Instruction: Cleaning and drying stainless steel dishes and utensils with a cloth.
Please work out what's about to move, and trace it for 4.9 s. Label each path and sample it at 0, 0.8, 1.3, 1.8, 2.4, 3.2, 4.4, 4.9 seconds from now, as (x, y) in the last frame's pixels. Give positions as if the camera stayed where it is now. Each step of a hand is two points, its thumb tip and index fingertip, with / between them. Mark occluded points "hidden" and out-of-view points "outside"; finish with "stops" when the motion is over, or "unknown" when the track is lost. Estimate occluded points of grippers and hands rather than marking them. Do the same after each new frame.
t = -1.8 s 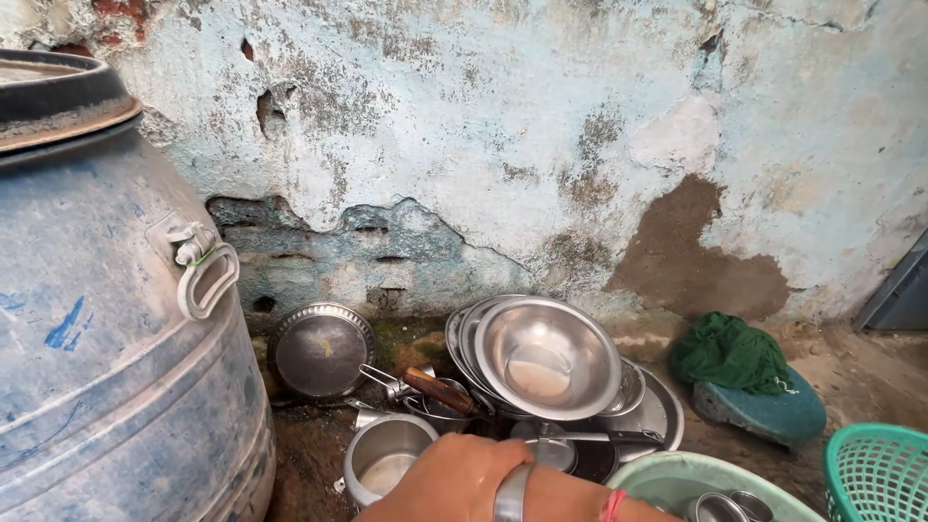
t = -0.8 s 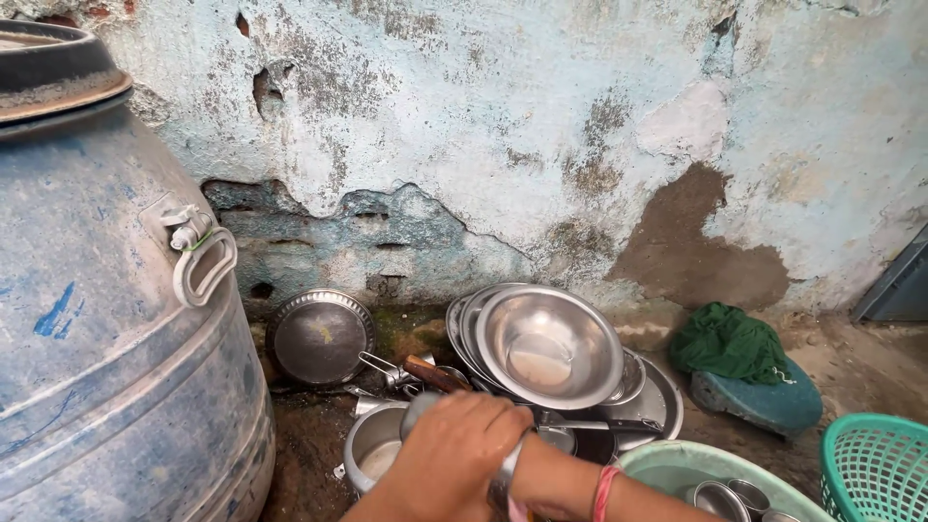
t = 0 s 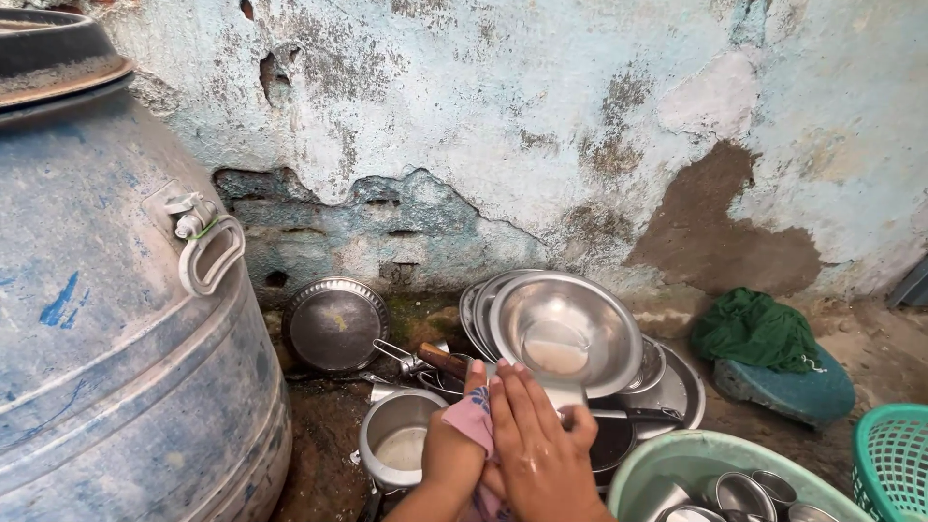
steel tumbler: (551, 402) (561, 426) (499, 399) (536, 407) outside outside hidden hidden
pink floral cloth: (473, 428) (497, 432) (541, 479) (562, 484) (692, 418) (680, 411) (575, 353) (523, 361)
left hand: (468, 372)/(498, 413) (468, 390)/(491, 449) (501, 381)/(471, 432) (557, 452)/(546, 450) outside outside (528, 366)/(508, 360) (490, 338)/(488, 344)
right hand: (492, 445)/(505, 376) (503, 494)/(489, 380) (543, 441)/(514, 422) (578, 381)/(554, 422) (675, 358)/(660, 362) (664, 356)/(657, 359) (624, 369)/(619, 321) (567, 390)/(571, 389)

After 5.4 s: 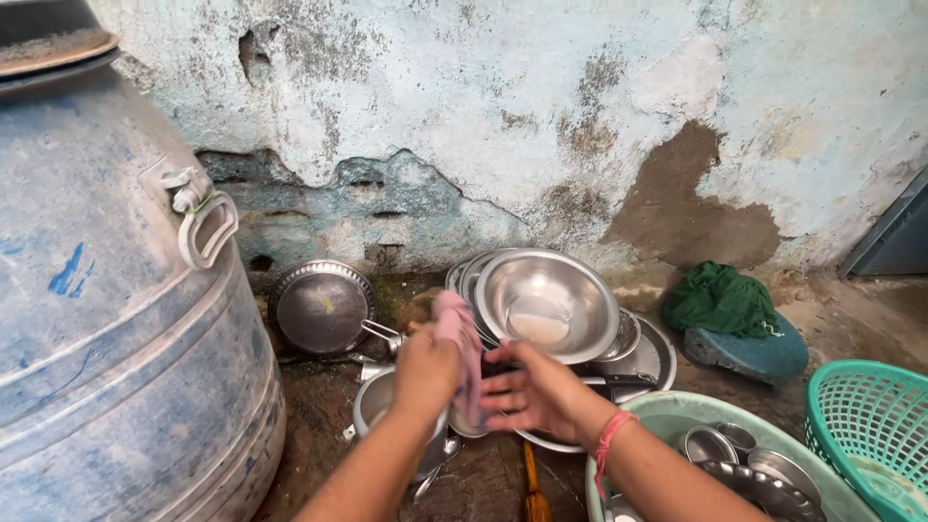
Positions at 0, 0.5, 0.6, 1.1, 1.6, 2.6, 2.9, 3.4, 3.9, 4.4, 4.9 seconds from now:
pink floral cloth: (460, 352) (512, 375) (506, 373) (494, 360) (497, 363) (431, 376) (463, 330) (473, 378) (405, 422) (418, 417) (423, 426)
small steel bowl: (467, 422) (467, 422) (467, 422) (457, 393) (460, 415) (446, 362) (439, 334) (441, 392) (399, 405) (391, 410) (398, 414)
left hand: (449, 339)/(460, 343) (486, 390)/(496, 389) (468, 385)/(477, 388) (477, 429)/(477, 419) (469, 441)/(471, 443) (453, 379)/(454, 373) (437, 363)/(445, 347) (414, 388)/(433, 378) (376, 357)/(397, 377) (384, 363)/(410, 385) (395, 382)/(411, 398)
right hand: (508, 347)/(493, 362) (517, 345)/(503, 347) (512, 342)/(500, 347) (494, 332)/(484, 343) (485, 345)/(481, 349) (443, 379)/(444, 355) (453, 315)/(462, 299) (446, 341)/(437, 347) (384, 454)/(385, 411) (397, 469)/(401, 417) (399, 472)/(390, 433)

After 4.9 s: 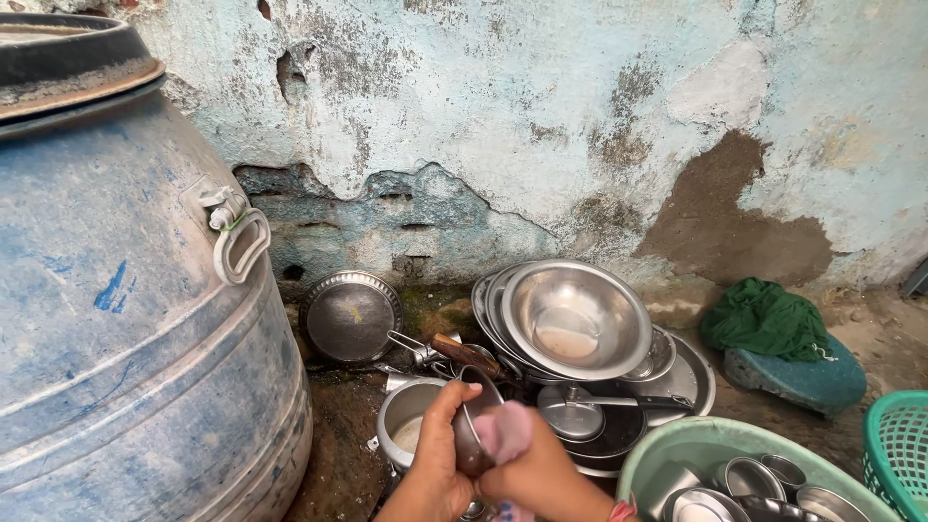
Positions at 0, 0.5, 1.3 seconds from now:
pink floral cloth: (506, 435) (487, 433) (543, 428)
small steel bowl: (476, 421) (497, 431) (530, 446)
left hand: (474, 386)/(488, 403) (478, 425)/(482, 424) (513, 438)/(500, 440)
right hand: (483, 483)/(470, 440) (490, 436)/(477, 375) (542, 430)/(542, 399)

